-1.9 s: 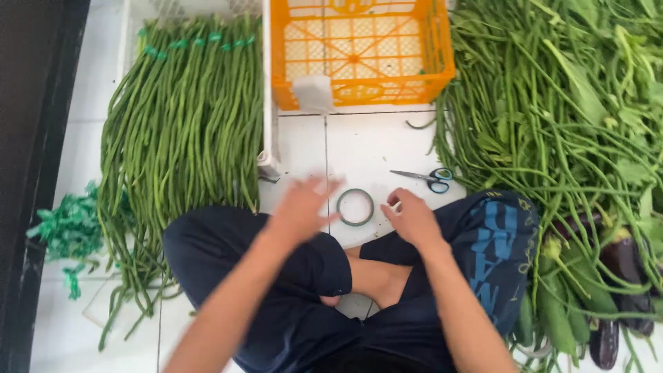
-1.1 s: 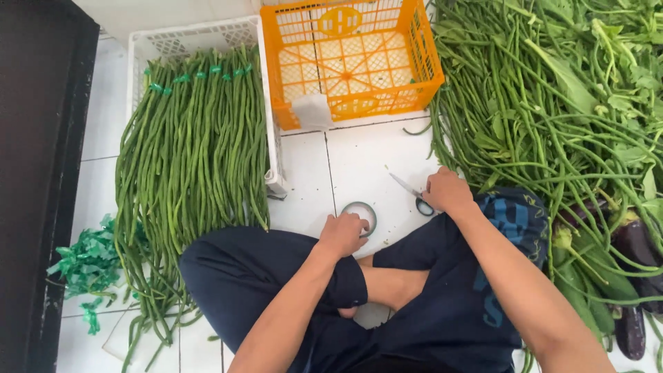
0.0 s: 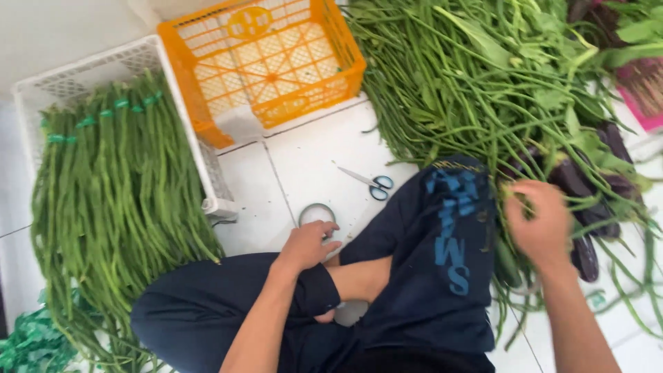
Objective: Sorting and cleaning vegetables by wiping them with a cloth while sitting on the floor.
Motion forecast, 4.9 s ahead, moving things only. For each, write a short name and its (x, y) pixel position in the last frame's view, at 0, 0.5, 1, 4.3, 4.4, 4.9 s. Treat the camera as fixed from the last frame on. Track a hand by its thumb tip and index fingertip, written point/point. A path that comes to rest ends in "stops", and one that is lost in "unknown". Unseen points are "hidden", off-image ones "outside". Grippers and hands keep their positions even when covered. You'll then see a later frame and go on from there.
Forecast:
thick dark purple eggplant: (576, 190) (576, 190) (576, 190) hidden (485, 271) (291, 192)
left hand: (339, 241)/(339, 229) (340, 249)/(340, 235) (335, 254)/(336, 236) (352, 262)/(359, 242) (356, 260)/(369, 246) (297, 221)/(283, 190)
right hand: (513, 198)/(508, 188) (595, 225)/(608, 213) (565, 195)/(603, 174) unknown

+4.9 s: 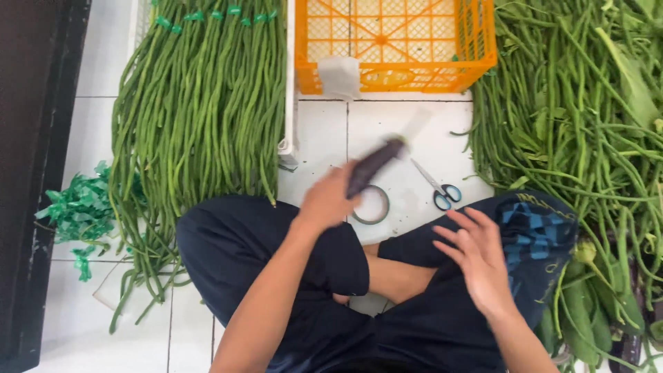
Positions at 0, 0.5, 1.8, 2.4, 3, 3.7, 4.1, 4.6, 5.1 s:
thick dark purple eggplant: (371, 168) (346, 157) (345, 102) stops
long dark green cucumber: hidden hidden hidden hidden (595, 324) (475, 227) (392, 160) (331, 139) (346, 123)
short light green cucumber: hidden hidden (624, 308) (605, 297) (567, 317) (462, 246) (387, 195) (332, 153) (343, 147)
left hand: (361, 197)/(357, 161) (335, 182)/(327, 147) (384, 208)/(389, 204) (388, 220)/(392, 222) (396, 217)/(400, 229) (399, 236)/(408, 234) (399, 213)/(401, 207) (345, 153)/(350, 161) (335, 161)/(341, 165)
right hand: (464, 233)/(461, 212) (490, 264)/(505, 238) (602, 325)/(643, 319) (585, 306)/(605, 317) (541, 356)/(548, 349) unknown

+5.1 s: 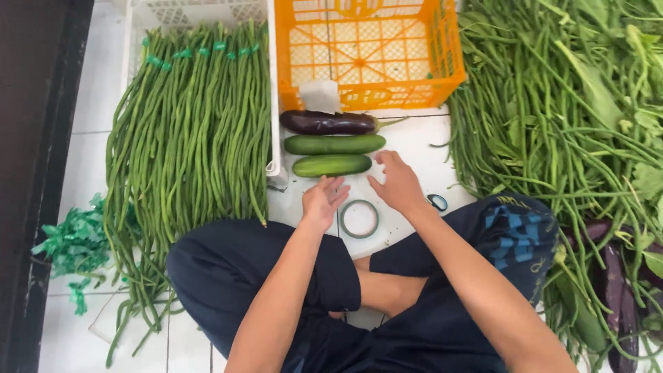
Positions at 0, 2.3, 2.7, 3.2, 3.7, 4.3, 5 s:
slender purple eggplant: hidden (507, 192) (350, 191) (359, 184) (357, 189) (352, 186) (358, 183)
white cloth: (319, 96) (319, 96) (319, 96) (319, 96) (314, 91) (379, 121) (467, 142)
left hand: (323, 178)/(329, 181) (367, 240)/(370, 232) (371, 232)/(374, 229) (338, 207)/(344, 180) (340, 205)/(345, 184) (357, 204)/(345, 182) (349, 176)/(353, 170)
right hand: (370, 179)/(377, 161) (525, 209)/(545, 186) (366, 197)/(369, 178) (380, 185)/(384, 182) (322, 100)/(339, 98) (382, 106)/(386, 94) (484, 129)/(496, 114)

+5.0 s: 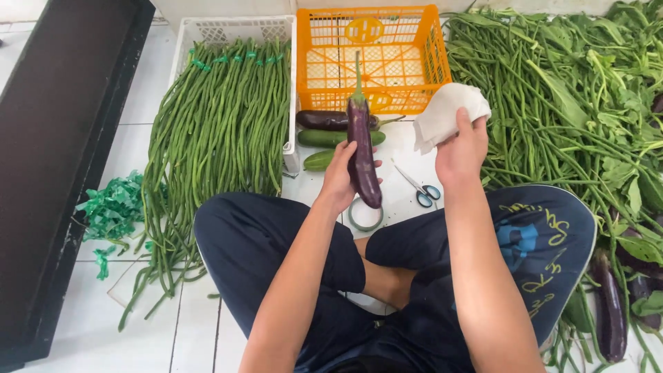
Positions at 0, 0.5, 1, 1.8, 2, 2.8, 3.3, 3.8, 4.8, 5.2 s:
slender purple eggplant: (362, 152) (362, 161) (337, 141) (361, 173) (367, 175) (357, 172) (335, 157) (363, 180) (364, 183) (329, 164)
white cloth: (449, 114) (415, 127) (340, 156) (399, 144) (397, 129) (405, 134) (354, 163) (399, 133) (371, 139) (345, 157)
left hand: (355, 143)/(358, 143) (356, 146)/(355, 136) (328, 143)/(325, 134) (357, 160)/(354, 153) (364, 161)/(364, 153) (352, 151)/(350, 146) (319, 145)/(331, 143) (364, 151)/(363, 150) (360, 153)/(364, 156) (307, 147)/(322, 148)
right hand: (463, 108)/(473, 99) (415, 136)/(412, 140) (355, 171)/(342, 158) (407, 155)/(402, 155) (392, 152)/(396, 148) (406, 151)/(401, 144) (370, 179)/(359, 175) (394, 159)/(388, 165) (378, 161)/(371, 167) (353, 174)/(353, 185)

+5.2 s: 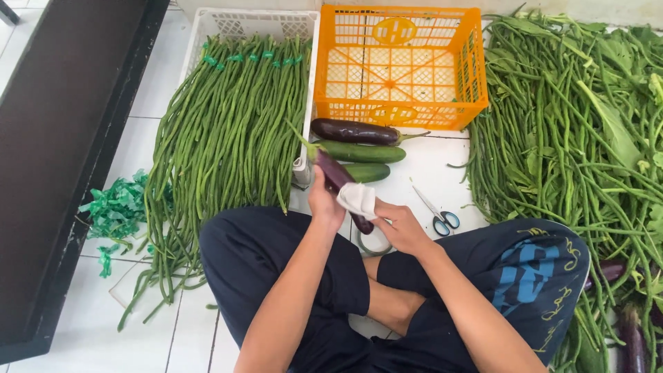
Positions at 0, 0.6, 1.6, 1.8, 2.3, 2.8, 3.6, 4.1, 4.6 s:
slender purple eggplant: (341, 186) (379, 222) (371, 217) (369, 214) (385, 217) (376, 213) (363, 195) (364, 204) (378, 212)
white cloth: (357, 199) (433, 162) (382, 172) (377, 178) (448, 153) (379, 170) (365, 174) (424, 175) (448, 161)
left hand: (318, 168)/(335, 168) (395, 192)/(397, 196) (387, 190)/(383, 184) (375, 186)/(376, 187) (393, 200)/(391, 181) (383, 190)/(374, 176) (378, 198)/(372, 193) (377, 185)/(364, 171) (393, 208)/(384, 189)
right hand: (364, 212)/(363, 223) (434, 183)/(425, 181) (397, 188)/(385, 176) (395, 194)/(383, 193) (447, 164)/(438, 159) (384, 187)/(382, 199) (376, 190)/(366, 173) (435, 174)/(430, 173) (454, 167)/(449, 160)

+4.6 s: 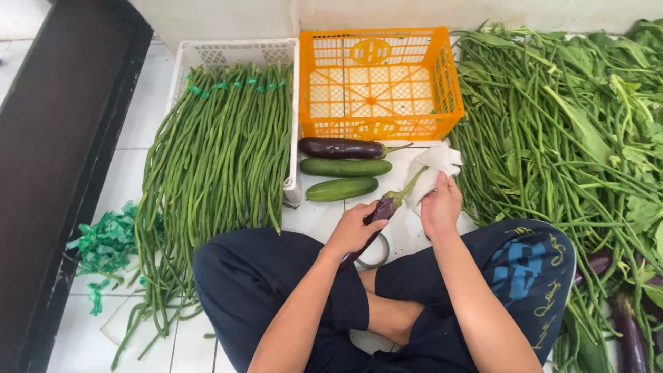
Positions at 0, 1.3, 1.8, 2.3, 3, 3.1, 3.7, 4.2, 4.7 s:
slender purple eggplant: (372, 225) (378, 239) (370, 230) (333, 196) (368, 225) (355, 215) (335, 200) (371, 226) (340, 202)
white cloth: (434, 170) (418, 174) (397, 172) (336, 216) (377, 180) (356, 194) (375, 222) (386, 186) (357, 230)
left hand: (386, 219)/(376, 201) (389, 218)/(390, 208) (375, 202)/(377, 193) (323, 184)/(328, 176) (367, 196)/(365, 189) (346, 188)/(346, 181) (317, 181)/(322, 176) (369, 196)/(368, 188) (320, 184)/(331, 185)
right hand: (440, 174)/(435, 169) (440, 169)/(431, 160) (394, 194)/(394, 211) (354, 228)/(340, 214) (391, 203)/(384, 202) (368, 211)/(358, 204) (391, 217)/(386, 224) (389, 207)/(382, 214) (365, 241)/(365, 254)

